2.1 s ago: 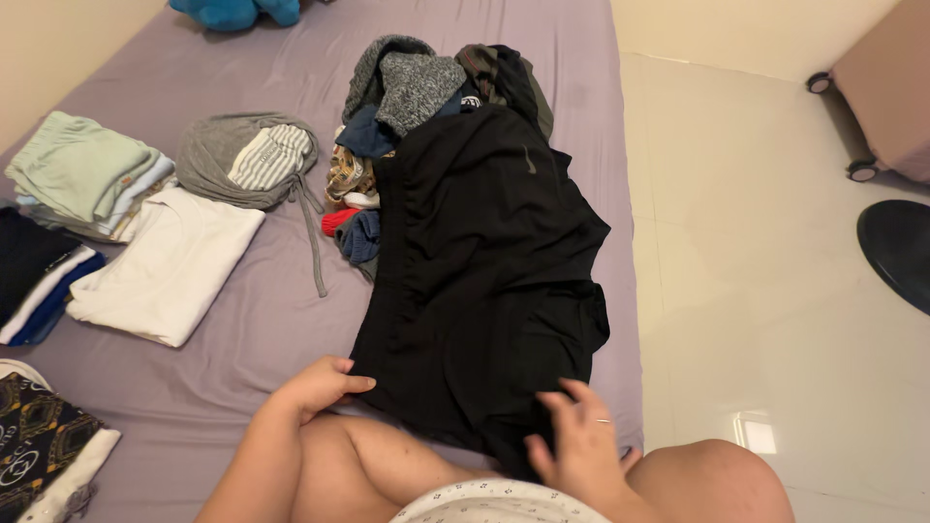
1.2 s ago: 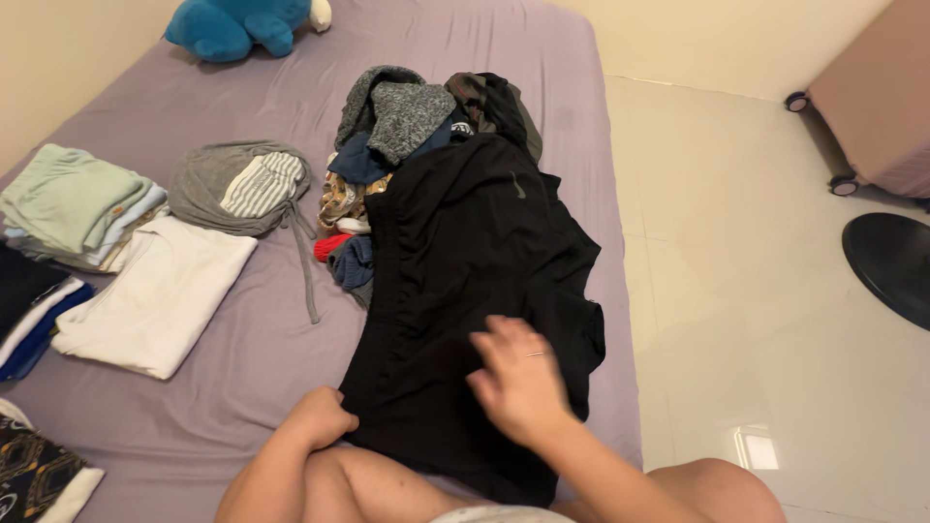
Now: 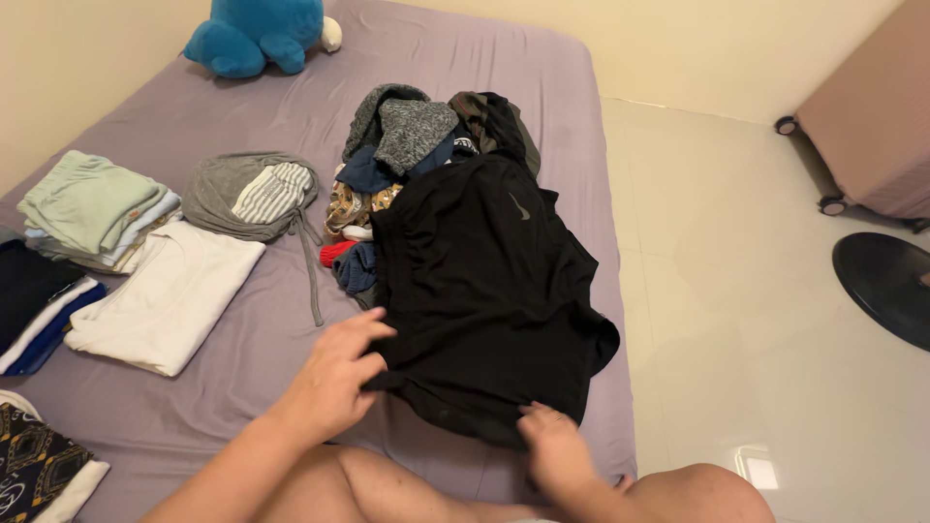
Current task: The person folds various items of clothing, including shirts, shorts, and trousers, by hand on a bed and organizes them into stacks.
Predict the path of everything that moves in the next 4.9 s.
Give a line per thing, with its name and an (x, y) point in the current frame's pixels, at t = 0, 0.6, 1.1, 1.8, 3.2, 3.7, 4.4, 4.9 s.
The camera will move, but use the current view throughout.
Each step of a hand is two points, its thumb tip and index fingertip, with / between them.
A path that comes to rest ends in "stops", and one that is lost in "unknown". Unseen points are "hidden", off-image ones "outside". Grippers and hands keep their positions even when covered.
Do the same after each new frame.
black Nike shorts: (491, 302) (476, 361) (451, 333) (454, 352) (514, 332) (526, 333) stops
left hand: (370, 386)/(376, 370) (373, 402)/(360, 387) (361, 347)/(328, 350) (366, 339)/(326, 324) (487, 323)/(469, 282) (557, 321)/(537, 302) (511, 301)/(507, 261) (550, 274)/(548, 265)
right hand: (530, 449)/(519, 417) (620, 388)/(590, 371) (480, 281)/(481, 242) (546, 423)/(561, 372) (482, 371)/(483, 325) (628, 358)/(626, 349) (564, 350)/(588, 345) (587, 353)/(581, 355)

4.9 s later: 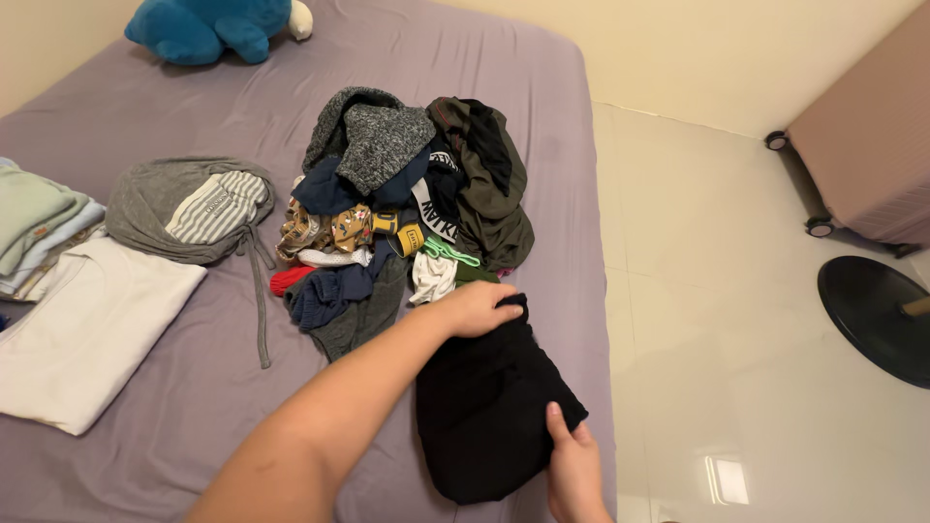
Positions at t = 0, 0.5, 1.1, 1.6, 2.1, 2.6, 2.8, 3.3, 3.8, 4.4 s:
black Nike shorts: (491, 404) (490, 406) (106, 455) outside outside outside stops
small navy blue trousers: (330, 293) (330, 293) (330, 293) (330, 293) (319, 293) (374, 233) (382, 128) (468, 398) (508, 438) (486, 453)
left hand: (518, 314)/(517, 301) (510, 360)/(490, 291) (81, 428)/(46, 426) outside (175, 433)/(127, 393) (364, 252)/(343, 242) (373, 104)/(310, 86) (505, 290)/(512, 233) (511, 441)/(475, 402) (582, 342)/(557, 345)
right hand: (555, 407)/(549, 403) (530, 421)/(530, 424) (215, 371)/(226, 349) (49, 466)/(85, 418) (296, 305)/(314, 267) (390, 228)/(403, 222) (417, 102)/(424, 80) (673, 261)/(645, 236) (691, 398)/(677, 381) (575, 442)/(593, 409)

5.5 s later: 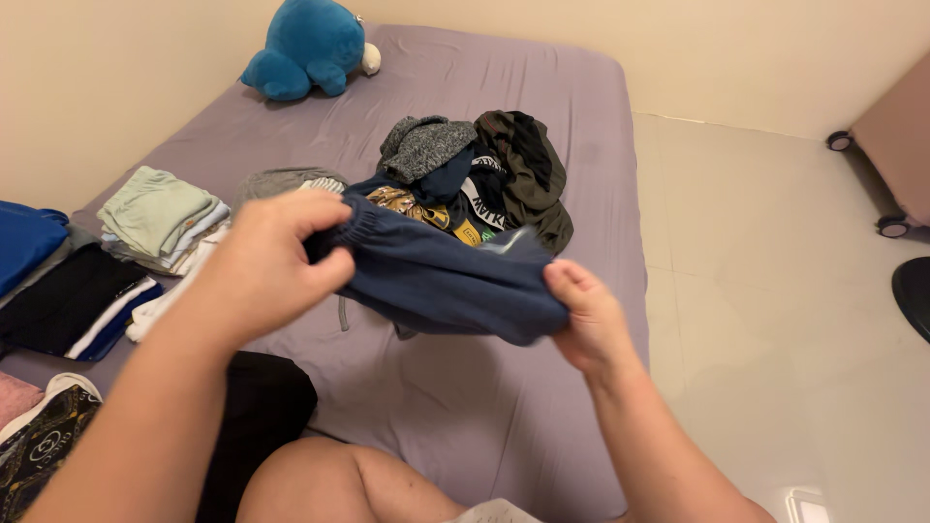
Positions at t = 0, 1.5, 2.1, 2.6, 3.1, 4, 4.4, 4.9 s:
small navy blue trousers: (443, 276) (482, 341) (484, 345) (482, 346) (484, 365) (480, 372) (493, 368) (501, 357)
left hand: (344, 252)/(348, 212) (404, 374)/(404, 342) (393, 383)/(404, 341) (393, 373)/(375, 335) (411, 398)/(431, 390) (398, 331)/(407, 303) (392, 398)/(410, 369) (411, 352)/(420, 324)
right hand: (554, 267)/(539, 264) (584, 436)/(580, 380) (634, 381)/(638, 400) (619, 394)/(645, 383) (452, 338)/(417, 305) (610, 374)/(611, 360) (639, 354)/(636, 337) (637, 306)/(633, 300)

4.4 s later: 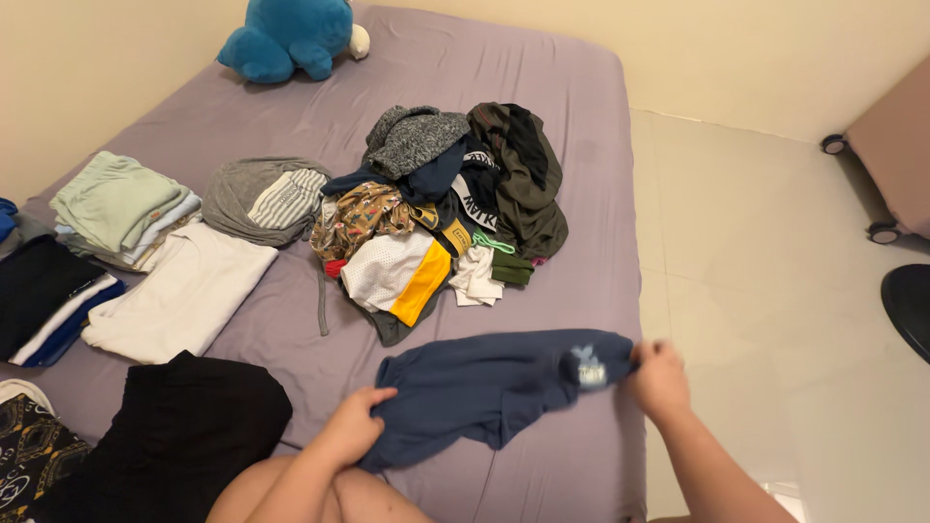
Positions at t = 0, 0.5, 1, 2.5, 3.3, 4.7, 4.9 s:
small navy blue trousers: (487, 385) (495, 375) (485, 347) (473, 375) (481, 385) (489, 345) (488, 344)
left hand: (378, 417)/(398, 385) (399, 369)/(409, 338) (395, 319)/(402, 298) (355, 431)/(371, 394) (371, 405)/(372, 403) (378, 350)/(369, 358) (375, 350)/(369, 357)
right hand: (640, 372)/(638, 354) (641, 322)/(637, 315) (653, 285)/(666, 277) (637, 442)/(625, 437) (670, 406)/(647, 393) (542, 369)/(546, 367) (510, 385)/(506, 370)

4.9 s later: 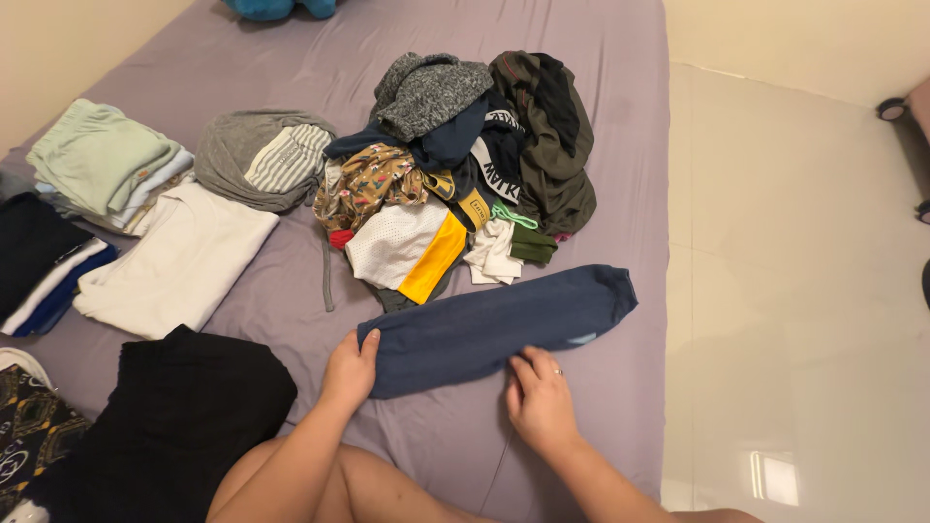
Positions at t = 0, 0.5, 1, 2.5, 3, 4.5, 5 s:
small navy blue trousers: (494, 331) (490, 333) (489, 335) (498, 375) (489, 369) (491, 377) (446, 368)
left hand: (373, 331)/(367, 335) (372, 331)/(366, 337) (375, 331)/(361, 333) (475, 442)/(481, 435) (470, 371)/(453, 354) (487, 409)/(486, 398) (460, 379)/(454, 361)
right hand: (515, 378)/(513, 363) (504, 363)/(508, 358) (502, 369)/(521, 384) (624, 361)/(629, 360) (569, 336)/(577, 332) (613, 350)/(613, 352) (458, 381)/(486, 347)

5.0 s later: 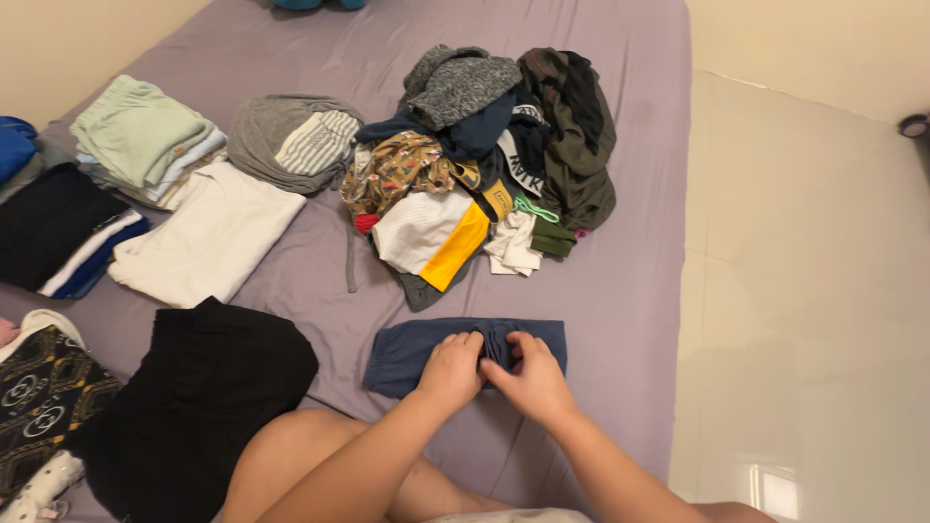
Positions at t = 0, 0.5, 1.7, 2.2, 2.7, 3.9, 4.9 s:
small navy blue trousers: (472, 353) (450, 356) (522, 374) (344, 288) (324, 295) (337, 300) (337, 300)
white and yellow mesh shorts: (430, 237) (430, 237) (430, 237) (430, 237) (430, 237) (531, 362) (579, 383)
left hand: (483, 366)/(478, 348) (400, 350)/(360, 333) (525, 368)/(520, 296) (317, 279)/(319, 267) (360, 280)/(320, 252) (488, 374)/(499, 345) (503, 362)/(518, 360)
right hand: (484, 367)/(511, 336) (486, 372)/(481, 344) (541, 384)/(540, 364) (503, 331)/(503, 307) (519, 349)/(524, 323) (609, 387)/(633, 355) (619, 264)/(610, 249)

